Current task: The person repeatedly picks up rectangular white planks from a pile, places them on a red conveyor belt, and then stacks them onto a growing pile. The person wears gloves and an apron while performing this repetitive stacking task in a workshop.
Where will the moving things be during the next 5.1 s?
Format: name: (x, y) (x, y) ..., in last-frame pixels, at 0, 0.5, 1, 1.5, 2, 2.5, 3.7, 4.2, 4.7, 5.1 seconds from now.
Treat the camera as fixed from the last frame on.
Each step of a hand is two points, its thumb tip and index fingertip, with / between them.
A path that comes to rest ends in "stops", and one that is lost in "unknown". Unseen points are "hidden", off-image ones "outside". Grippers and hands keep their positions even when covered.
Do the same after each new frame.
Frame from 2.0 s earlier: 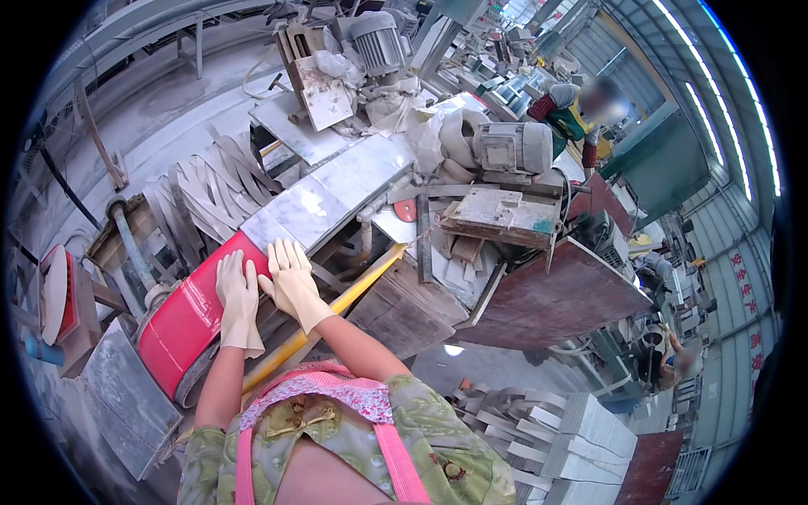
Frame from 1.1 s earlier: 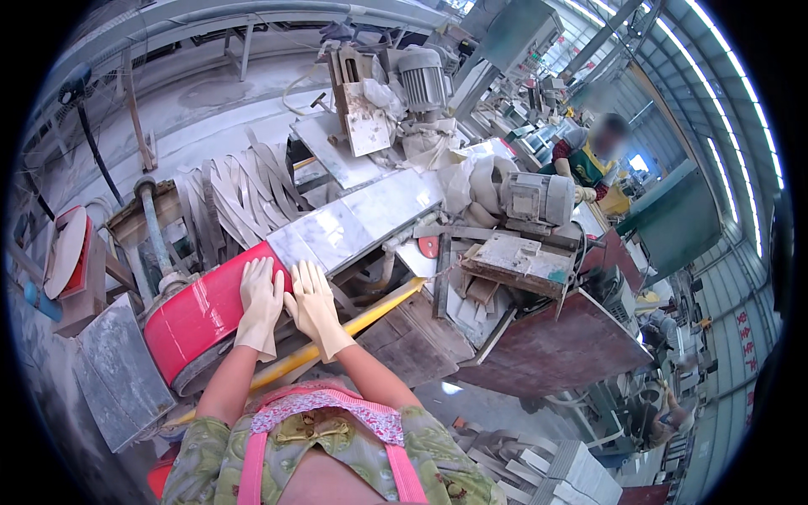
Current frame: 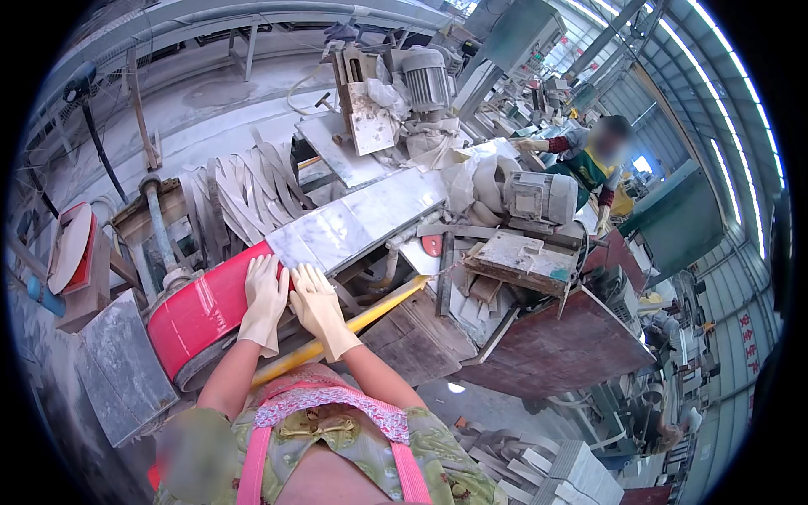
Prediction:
right hand: (293, 294)/(296, 270) (293, 295)/(294, 273) (296, 298)/(294, 277) (295, 297)/(292, 276) (297, 297)/(292, 279) (275, 290)/(275, 280) (286, 302)/(280, 284) stops

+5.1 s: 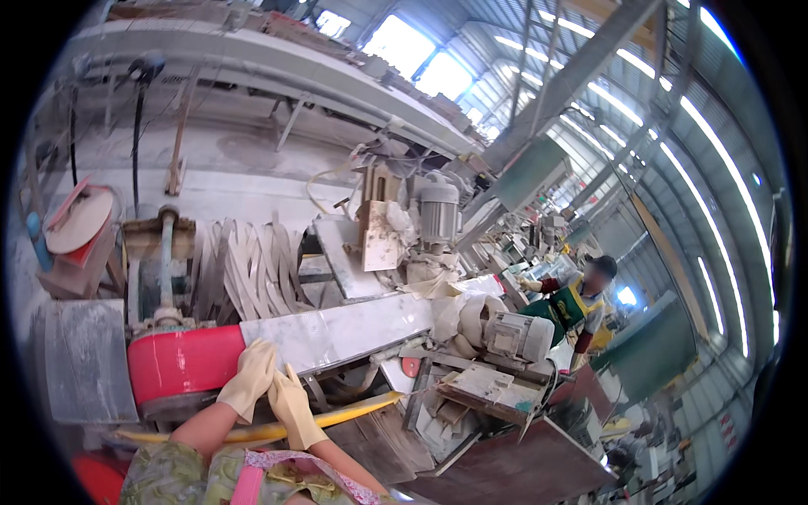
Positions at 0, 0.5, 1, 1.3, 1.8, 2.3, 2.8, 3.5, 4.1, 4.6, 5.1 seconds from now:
small white marble tile: (256, 333) (256, 333) (256, 333) (256, 333) (256, 333) (238, 322) (251, 329) (231, 327) (231, 330) (236, 351) (239, 353)
left hand: (276, 358)/(278, 351) (294, 365)/(295, 359) (294, 365)/(295, 358) (281, 360)/(285, 356) (220, 320)/(224, 316) (221, 302)/(221, 312) (243, 331)/(240, 326) (227, 339)/(233, 334) (221, 327)/(237, 326) (230, 339)/(236, 339) (234, 343)/(242, 344)
right hand: (273, 383)/(271, 368) (288, 394)/(287, 380) (291, 398)/(293, 387) (274, 389)/(274, 377) (232, 363)/(258, 338) (226, 339)/(235, 334) (237, 352)/(244, 342) (239, 346)/(251, 327) (261, 361)/(258, 351) (273, 362)/(254, 380) (267, 362)/(250, 386)

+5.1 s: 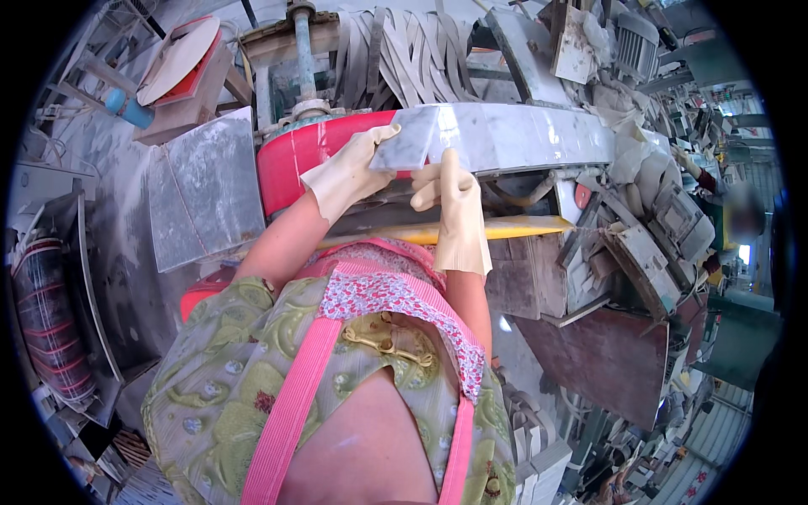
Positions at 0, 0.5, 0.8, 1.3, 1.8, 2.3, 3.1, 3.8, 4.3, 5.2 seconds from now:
small white marble tile: (405, 139) (398, 148) (374, 129) (419, 128) (410, 120) (412, 120) (438, 107) (456, 101) (466, 106) (464, 108)
small white marble tile: (454, 133) (454, 133) (454, 133) (455, 114) (413, 125) (414, 125) (441, 109) (458, 103) (467, 108) (463, 110)
small white marble tile: (482, 136) (482, 136) (482, 136) (482, 136) (482, 136) (482, 136) (482, 136) (484, 116) (473, 111) (471, 111)
left hand: (400, 127)/(409, 129) (396, 131)/(408, 133) (367, 119)/(379, 118) (425, 116)/(409, 122) (405, 104)/(421, 109) (406, 103)/(417, 108) (453, 119)/(420, 117) (461, 130)/(441, 102) (479, 128)/(445, 103) (478, 127)/(444, 90)
right hand: (448, 152)/(419, 180) (433, 118)/(430, 153) (420, 148)/(459, 126) (450, 130)/(448, 135) (443, 154)/(477, 134) (444, 153)/(473, 131) (457, 132)/(465, 121) (492, 133)/(485, 130) (491, 145)/(511, 134) (518, 141)/(529, 136)

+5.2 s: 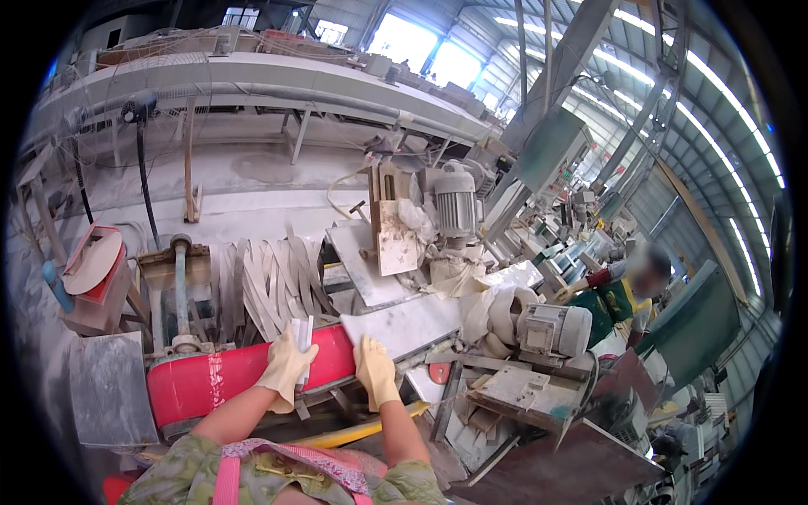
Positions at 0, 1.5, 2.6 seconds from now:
left hand: (316, 349)/(285, 321) (314, 356)/(280, 320) (307, 362)/(268, 320)
right hand: (358, 350)/(370, 341) (348, 347)/(366, 332) (300, 371)/(298, 363)

